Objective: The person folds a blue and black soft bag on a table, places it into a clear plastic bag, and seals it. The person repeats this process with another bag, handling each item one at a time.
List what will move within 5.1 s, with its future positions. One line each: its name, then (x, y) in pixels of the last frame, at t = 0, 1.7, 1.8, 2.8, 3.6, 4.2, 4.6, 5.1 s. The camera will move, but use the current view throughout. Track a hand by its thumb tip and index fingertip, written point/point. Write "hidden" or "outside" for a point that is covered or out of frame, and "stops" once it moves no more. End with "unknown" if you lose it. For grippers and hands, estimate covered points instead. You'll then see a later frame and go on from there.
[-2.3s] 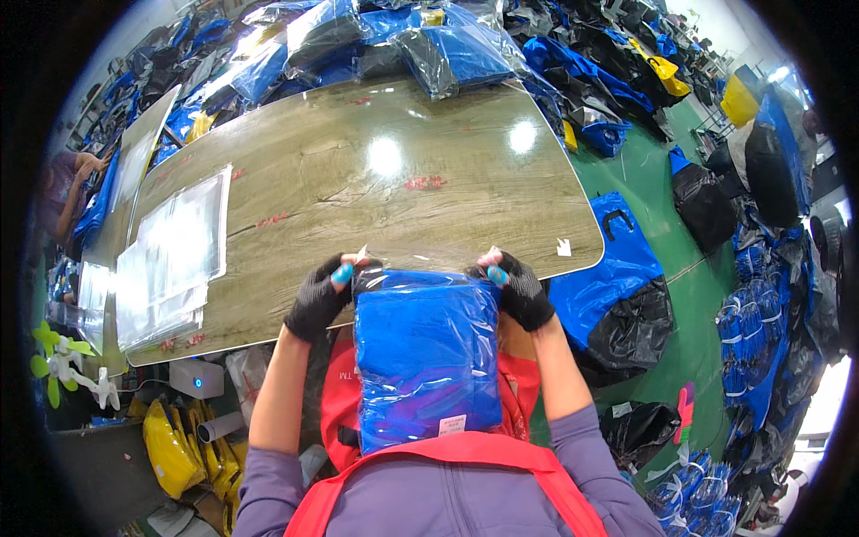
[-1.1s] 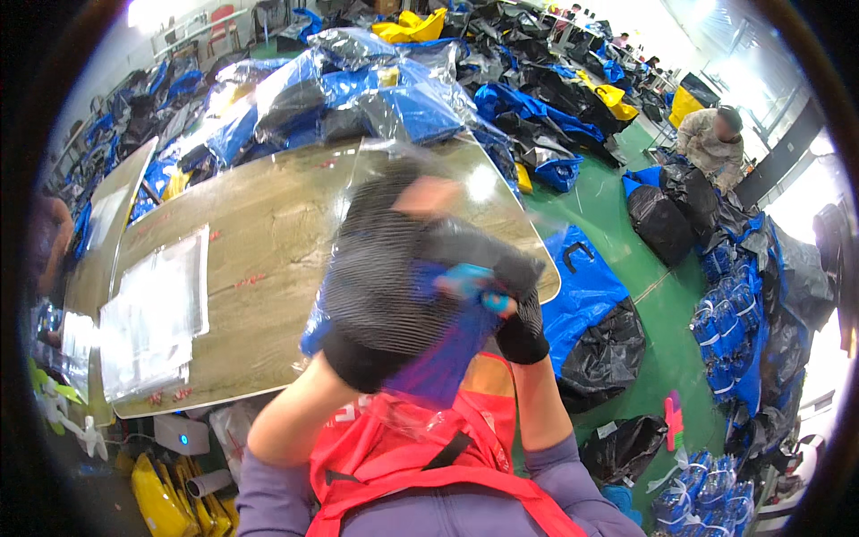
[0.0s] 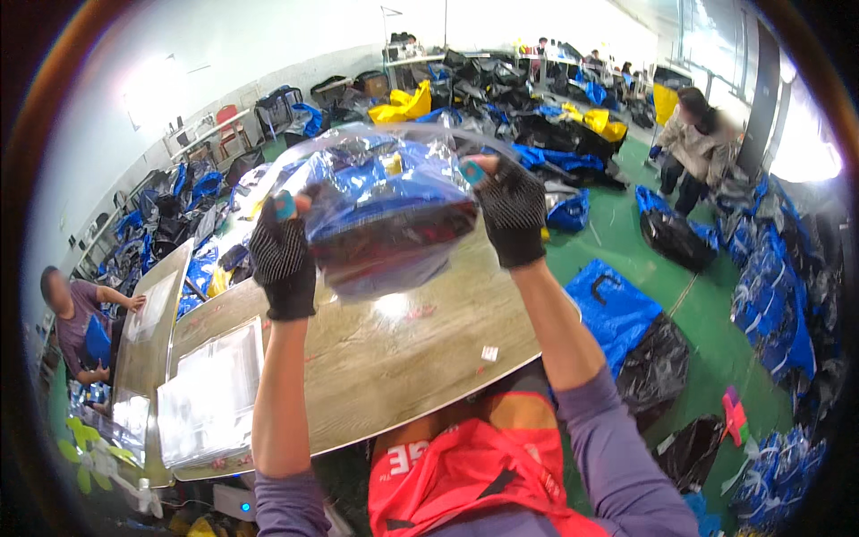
folded blue and black bag in clear plastic sleeve: (389, 215) (431, 422) (431, 422) (346, 217) hidden hidden (376, 152) (376, 152)
blue and black soft bag: (624, 329) (624, 329) (624, 329) (614, 345) (543, 310) (382, 296) (404, 325) (400, 354)
thin adhesive backing strip: hidden (469, 338) (452, 352) (497, 276) stops
left hand: (288, 208)/(291, 207) (330, 349)/(346, 349) (330, 358)/(346, 357) (276, 237)/(291, 235) (360, 243)/(370, 262) (207, 352)/(190, 341) (336, 326)/(325, 297) (456, 357)/(451, 325)
right hand: (471, 176)/(473, 163) (475, 309)/(459, 310) (478, 321)/(462, 319) (549, 392)/(557, 379) (462, 501)/(433, 491) (473, 353)/(467, 331) (491, 223)/(520, 195) (543, 267)/(555, 265)

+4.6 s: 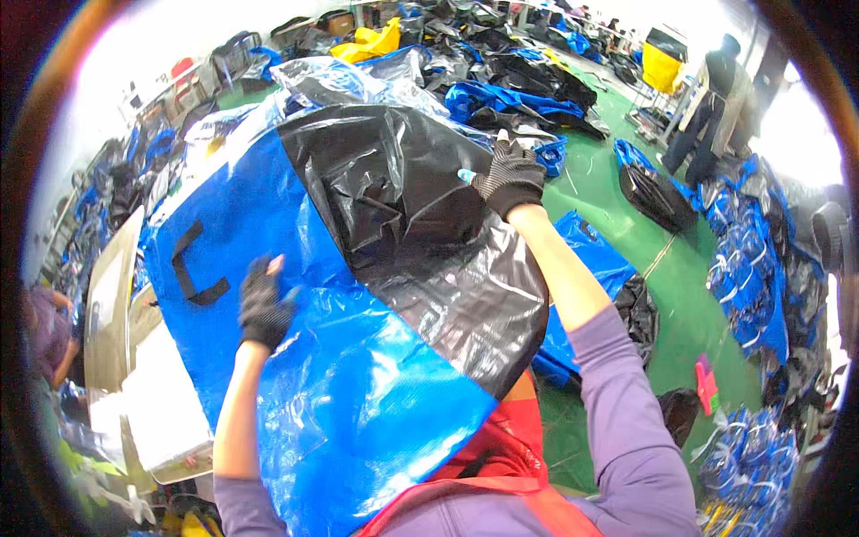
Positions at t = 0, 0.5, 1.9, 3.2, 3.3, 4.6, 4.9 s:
blue and black soft bag: (362, 295) (361, 326) (391, 323) (389, 318) (394, 325) (422, 328) (441, 326)
left hand: (288, 294)/(273, 263) (425, 326)/(418, 287) (454, 342)/(459, 313) (370, 273)/(367, 253) (329, 281)/(324, 265) (243, 306)/(238, 296) (417, 303)/(412, 258)
right hand: (466, 169)/(504, 139) (529, 226)/(541, 222) (521, 222)/(512, 199) (437, 259)/(418, 246) (461, 276)/(439, 267) (508, 274)/(490, 267) (500, 263)/(484, 244)

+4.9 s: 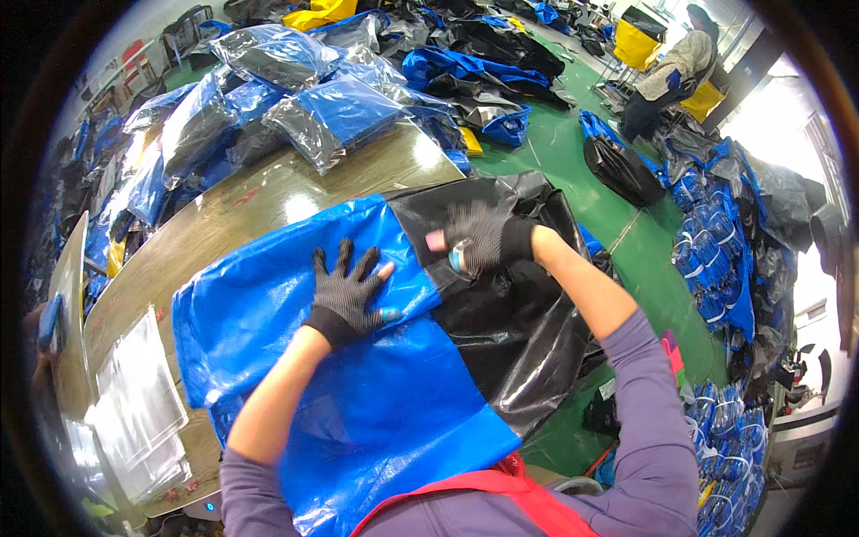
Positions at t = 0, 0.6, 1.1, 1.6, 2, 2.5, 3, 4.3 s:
blue and black soft bag: (403, 329) (391, 338) (338, 320) (345, 325) (358, 323) (379, 348) (355, 353) (343, 357)
left hand: (375, 306)/(366, 255) (424, 329)/(431, 280) (240, 460)/(239, 431) (199, 444)/(175, 429) (367, 392)/(346, 322) (382, 360)/(399, 328) (291, 429)/(304, 411) (250, 393)/(233, 356)
right hand: (466, 255)/(447, 232) (517, 399)/(507, 388) (425, 262)/(431, 252) (437, 292)/(459, 282) (434, 283)/(438, 225) (467, 337)/(468, 321) (399, 268)/(420, 256) (431, 286)/(448, 266)

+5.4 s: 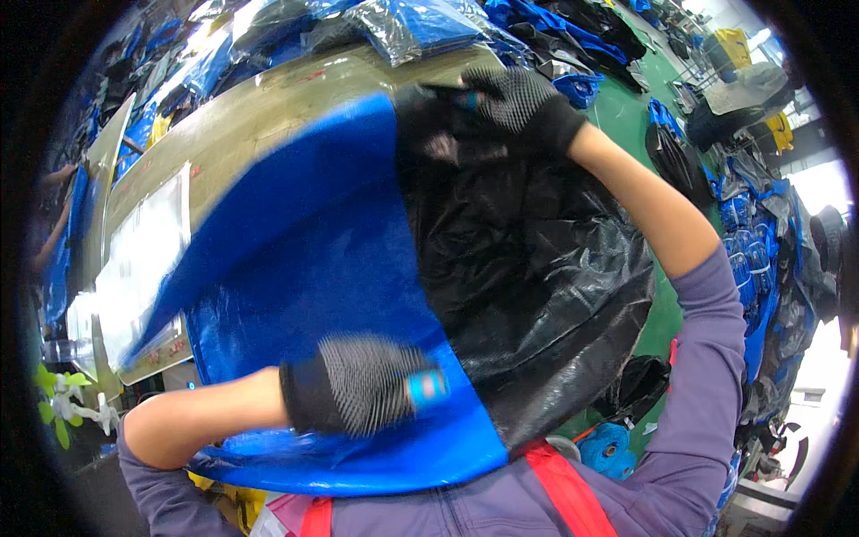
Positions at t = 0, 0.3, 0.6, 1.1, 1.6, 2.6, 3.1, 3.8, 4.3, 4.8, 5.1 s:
blue and black soft bag: (403, 289) (385, 221) (390, 229) (383, 220) (362, 224) (379, 205) (378, 259) (389, 265) (402, 242) (381, 231) (378, 235)
left hand: (426, 390)/(430, 365) (391, 240)/(407, 203) (310, 223)/(312, 189) (181, 202)/(169, 209) (211, 204)/(211, 191) (398, 220)/(388, 172) (321, 200)/(320, 181) (247, 240)/(237, 214) (423, 229)/(445, 182) (182, 350)/(196, 315) (192, 335)/(187, 323)
right hand: (468, 103)/(457, 88) (455, 34)/(464, 18) (447, 206)/(436, 169) (450, 202)/(438, 162) (444, 193)/(432, 158) (544, 102)/(567, 61) (449, 143)/(443, 130) (471, 175)/(467, 140) (551, 292)/(529, 269) (485, 228)/(499, 220) (495, 230)/(508, 222)

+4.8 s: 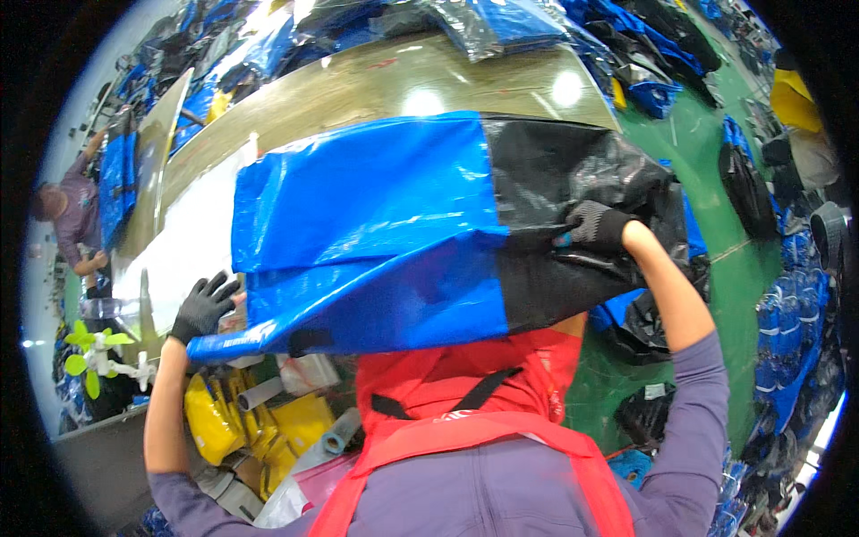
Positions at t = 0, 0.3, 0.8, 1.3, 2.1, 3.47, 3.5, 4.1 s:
blue and black soft bag: (450, 235) (446, 239) (471, 238) (475, 233) (454, 235) (467, 221) (471, 219) (479, 213)
left hand: (233, 327)/(251, 295) (245, 311)/(241, 299) (459, 262)/(473, 220) (501, 243)/(523, 209) (246, 311)/(258, 296) (347, 183)/(328, 152) (358, 178)/(336, 148) (551, 229)/(541, 167)
right hand: (556, 245)/(570, 237) (566, 249)/(579, 240) (551, 249)/(573, 190) (560, 319)/(565, 288) (540, 180)/(560, 183) (500, 228)/(492, 179) (499, 227)/(491, 178) (614, 166)/(625, 152)

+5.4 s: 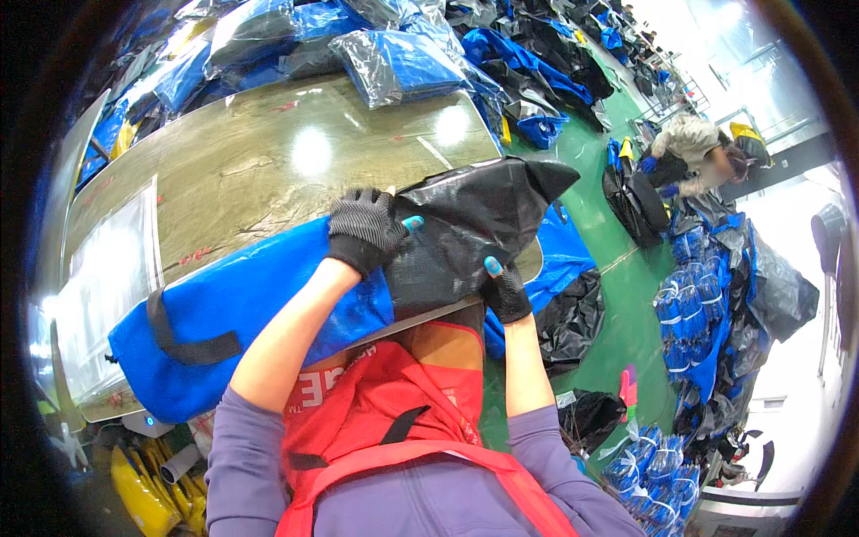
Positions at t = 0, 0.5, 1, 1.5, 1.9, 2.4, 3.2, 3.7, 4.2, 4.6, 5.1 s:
blue and black soft bag: (349, 275) (345, 280) (315, 281) (281, 284) (278, 294) (298, 313) (281, 323) (363, 271) (366, 272) (360, 278) (393, 217)
left hand: (418, 226)/(392, 197) (412, 230)/(404, 191) (428, 261)/(414, 213) (308, 236)/(312, 185) (317, 274)/(315, 223) (177, 359)/(152, 328) (151, 419)/(163, 400) (389, 289)/(393, 231) (366, 275)/(378, 228) (376, 219)/(391, 196) (323, 277)/(320, 250)
right hand: (488, 254)/(476, 233) (462, 240)/(488, 229) (433, 252)/(450, 233) (378, 290)/(369, 265) (320, 235)/(339, 202) (296, 288)/(297, 234) (267, 340)/(254, 315) (321, 307)/(298, 279) (377, 271)/(399, 225) (388, 311)/(403, 241) (441, 265)/(443, 237)

